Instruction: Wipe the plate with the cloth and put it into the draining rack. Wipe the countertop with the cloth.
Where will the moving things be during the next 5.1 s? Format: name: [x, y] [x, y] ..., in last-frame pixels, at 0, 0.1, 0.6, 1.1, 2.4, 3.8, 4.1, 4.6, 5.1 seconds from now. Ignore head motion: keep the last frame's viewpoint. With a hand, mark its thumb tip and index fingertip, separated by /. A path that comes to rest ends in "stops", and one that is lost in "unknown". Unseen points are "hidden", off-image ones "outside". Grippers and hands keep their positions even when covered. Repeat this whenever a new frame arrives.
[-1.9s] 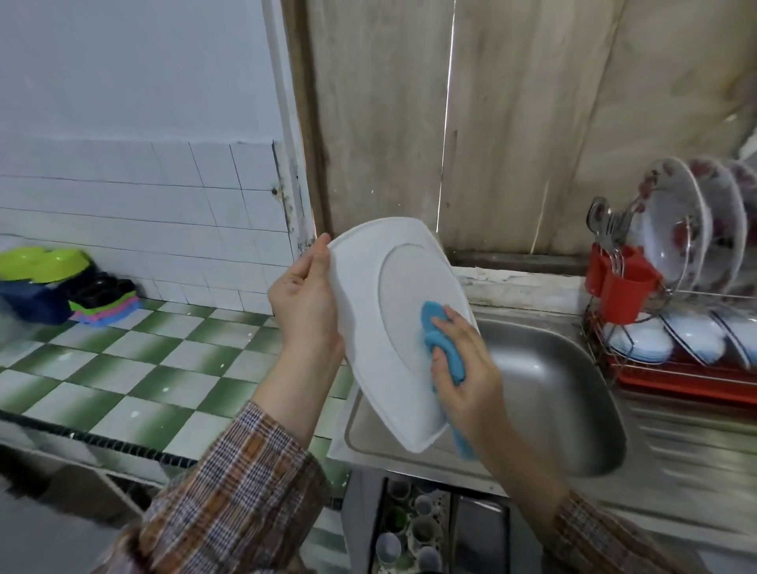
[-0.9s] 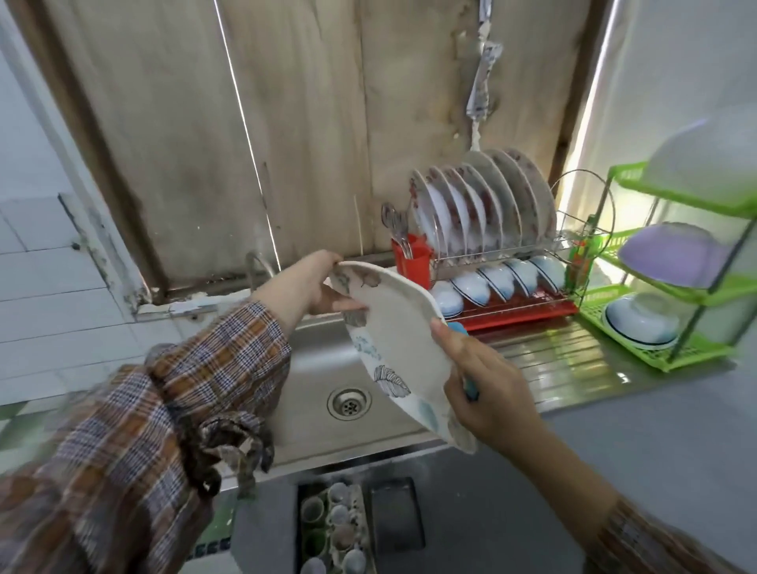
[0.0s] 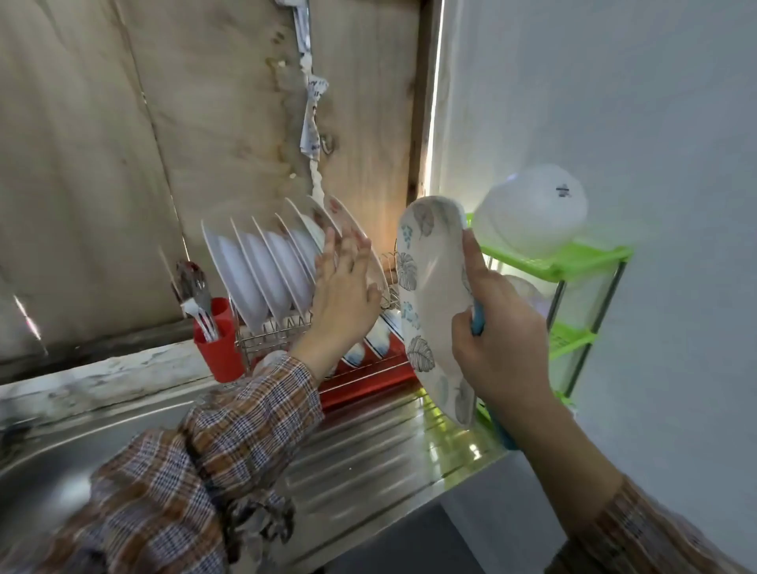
white leaf-patterned plate: [435, 305] [437, 279] [420, 214] [397, 212] [386, 219] [319, 257] [319, 257] hidden hidden
blue cloth: [478, 320] [477, 293] [452, 222] [431, 237] [412, 229] outside outside outside outside
left hand: [372, 276]/[362, 230] [376, 263]/[368, 219] [384, 227]/[373, 194] [374, 220]/[364, 197] [373, 227]/[351, 203] outside outside outside outside
right hand: [463, 319]/[479, 231] [465, 293]/[479, 208] [445, 221]/[448, 146] [413, 206]/[407, 151] [392, 204]/[390, 170] outside outside outside outside

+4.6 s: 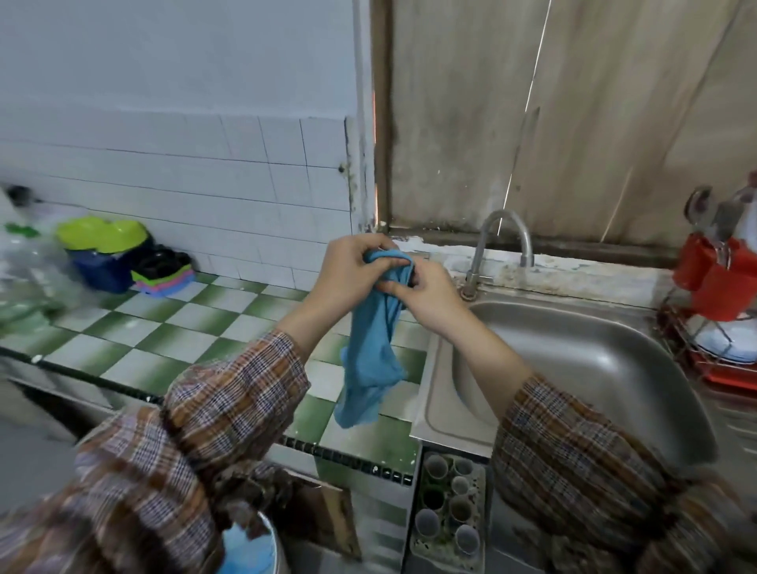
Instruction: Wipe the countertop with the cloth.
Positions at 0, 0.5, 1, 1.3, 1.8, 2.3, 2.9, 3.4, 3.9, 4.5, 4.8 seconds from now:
blue cloth: [373, 337] [350, 273] [317, 272] [330, 271] [342, 266] [329, 256] [303, 247] [302, 358] [308, 375] [306, 373] [306, 366]
left hand: [396, 260]/[401, 257] [328, 190]/[327, 200] [270, 171]/[269, 188] [272, 185]/[265, 197] [322, 195]/[331, 197] [321, 223]/[305, 224] [279, 213]/[263, 206] [273, 376]/[278, 365] [270, 349]/[275, 338] [291, 406]/[291, 408] [281, 360]/[283, 361]
right hand: [377, 284]/[377, 270] [385, 284]/[381, 283] [386, 254]/[385, 255] [364, 230]/[366, 227] [323, 211]/[320, 196] [346, 208]/[324, 200] [330, 211]/[327, 199] [344, 366]/[338, 359] [333, 346]/[329, 342] [334, 391]/[337, 391] [325, 350]/[323, 351]

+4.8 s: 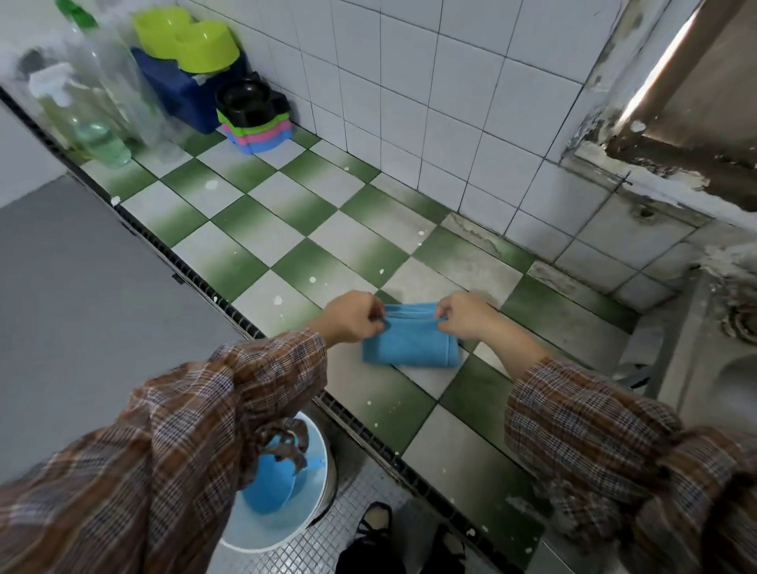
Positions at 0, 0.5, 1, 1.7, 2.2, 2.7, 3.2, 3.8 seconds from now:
blue cloth: [410, 336] [392, 332] [399, 379] [520, 331] [454, 441] [534, 336] [455, 349] [434, 414]
left hand: [379, 319]/[381, 318] [348, 361]/[332, 329] [341, 369]/[312, 352] [378, 373]/[328, 366] [377, 381]/[328, 367] [367, 367]/[337, 364] [368, 365]/[338, 359] [401, 395]/[416, 364]
right hand: [442, 323]/[438, 320] [393, 362]/[368, 327] [375, 427]/[354, 400] [493, 332]/[499, 303] [424, 455]/[428, 413] [510, 326]/[527, 305] [430, 354]/[425, 321] [408, 439]/[438, 402]

